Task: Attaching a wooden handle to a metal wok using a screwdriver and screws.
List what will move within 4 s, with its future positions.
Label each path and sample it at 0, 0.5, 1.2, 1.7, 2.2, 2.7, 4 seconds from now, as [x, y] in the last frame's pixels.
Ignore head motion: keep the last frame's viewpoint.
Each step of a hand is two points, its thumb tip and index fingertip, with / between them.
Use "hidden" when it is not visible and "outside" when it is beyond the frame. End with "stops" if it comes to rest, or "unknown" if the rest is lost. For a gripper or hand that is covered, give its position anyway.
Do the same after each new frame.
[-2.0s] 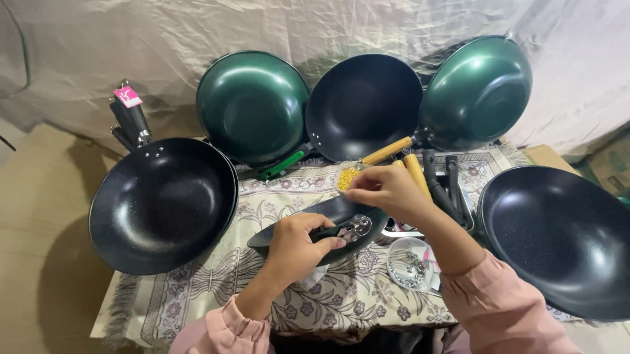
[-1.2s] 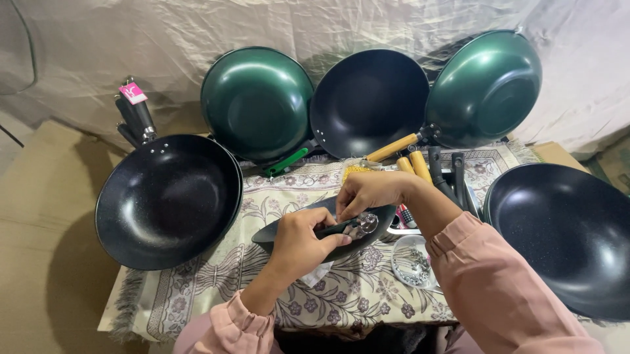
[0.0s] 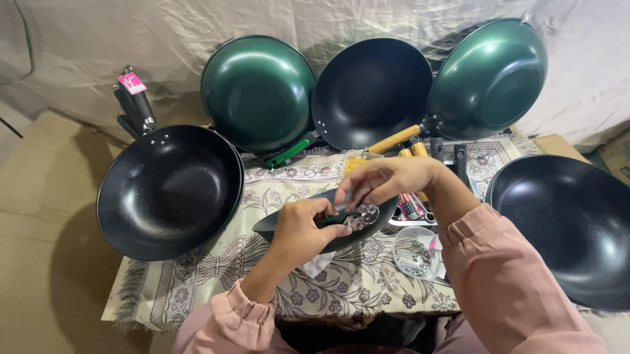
green wok with black interior, no handle: [327, 220] [324, 218] [334, 211] [341, 209] [338, 209] stops
left hand: [345, 231]/[334, 221] [345, 229]/[337, 215] [349, 220]/[345, 218] [346, 217]/[343, 216] stops
right hand: [364, 206]/[339, 199] [359, 213]/[338, 202] [382, 206]/[384, 183] [403, 250]/[401, 250] [396, 253]/[398, 251] [401, 252]/[404, 249] [352, 219]/[354, 216]

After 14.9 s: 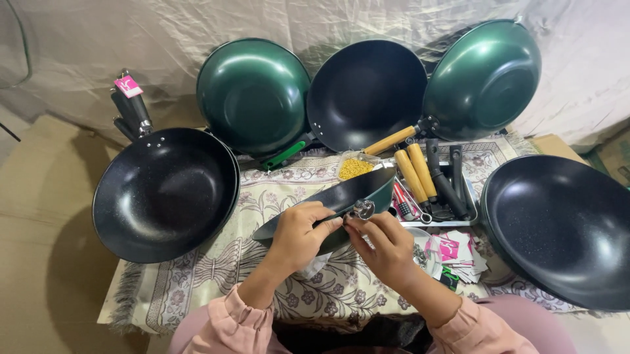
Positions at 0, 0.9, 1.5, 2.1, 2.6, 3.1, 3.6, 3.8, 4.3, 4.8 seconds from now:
left hand: [341, 214]/[339, 222] [338, 217]/[340, 223] [339, 216]/[343, 216] [341, 217]/[347, 212] [339, 217]/[345, 213] [339, 217]/[344, 214] [339, 219]/[340, 213] [338, 219]/[340, 214] [339, 219]/[340, 218] [339, 219]/[339, 219]

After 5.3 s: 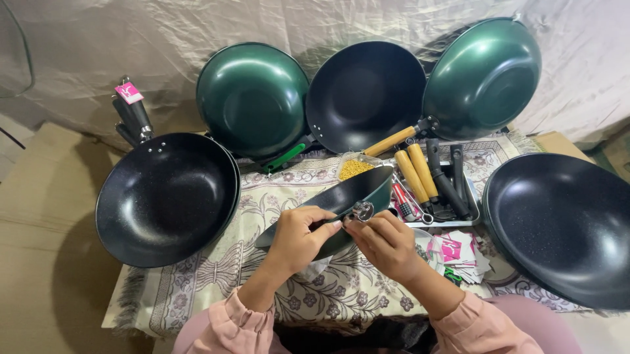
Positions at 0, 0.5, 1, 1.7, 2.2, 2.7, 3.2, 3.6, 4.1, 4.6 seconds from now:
green wok with black interior, no handle: [330, 209] [330, 210] [330, 211] [330, 211] [330, 210] [329, 211] [325, 217] [319, 223] [309, 220] [308, 220]
shiny metal handle bracket: [362, 211] [362, 212] [362, 213] [362, 213] [360, 215] [355, 216] [383, 234] [383, 241] [379, 241] [387, 242]
left hand: [337, 220]/[338, 219] [337, 222]/[338, 217] [338, 221]/[338, 219] [338, 220]/[339, 219] [340, 219]/[338, 218] [341, 220]/[339, 220] [362, 245]/[355, 238] [369, 261]/[367, 259] [363, 251]/[362, 248] [408, 271]/[404, 268]
right hand: [351, 225]/[351, 228] [355, 226]/[351, 226] [352, 227]/[350, 227] [351, 228]/[351, 228] [352, 227]/[350, 228] [373, 204]/[373, 201] [380, 201]/[400, 212] [387, 215]/[395, 214] [373, 218]/[379, 209] [419, 236]/[418, 227]

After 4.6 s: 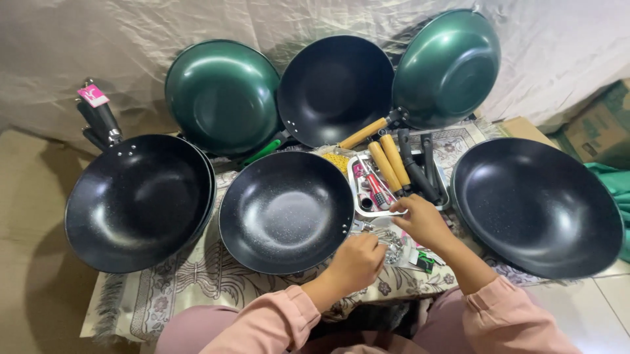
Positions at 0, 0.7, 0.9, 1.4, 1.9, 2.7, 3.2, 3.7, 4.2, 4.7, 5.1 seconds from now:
small silver screw: hidden hidden hidden hidden hidden hidden [335, 205] [335, 200] [343, 207] [348, 218] [349, 219]
left hand: [383, 255]/[380, 252] [397, 252]/[389, 236] [397, 254]/[390, 237] [399, 253]/[391, 236] [400, 254]/[392, 237] [376, 245]/[381, 231] [333, 205]/[341, 204] [334, 200]/[342, 202] [341, 206]/[342, 210] [344, 218]/[344, 216] [345, 218]/[345, 216]
right hand: [394, 221]/[392, 212] [393, 237]/[394, 241] [392, 239]/[394, 241] [393, 237]/[395, 240] [394, 236]/[395, 239] [381, 229]/[385, 223] [336, 206]/[331, 196] [337, 201]/[337, 194] [345, 210]/[345, 199] [357, 220]/[358, 225] [357, 221]/[358, 227]

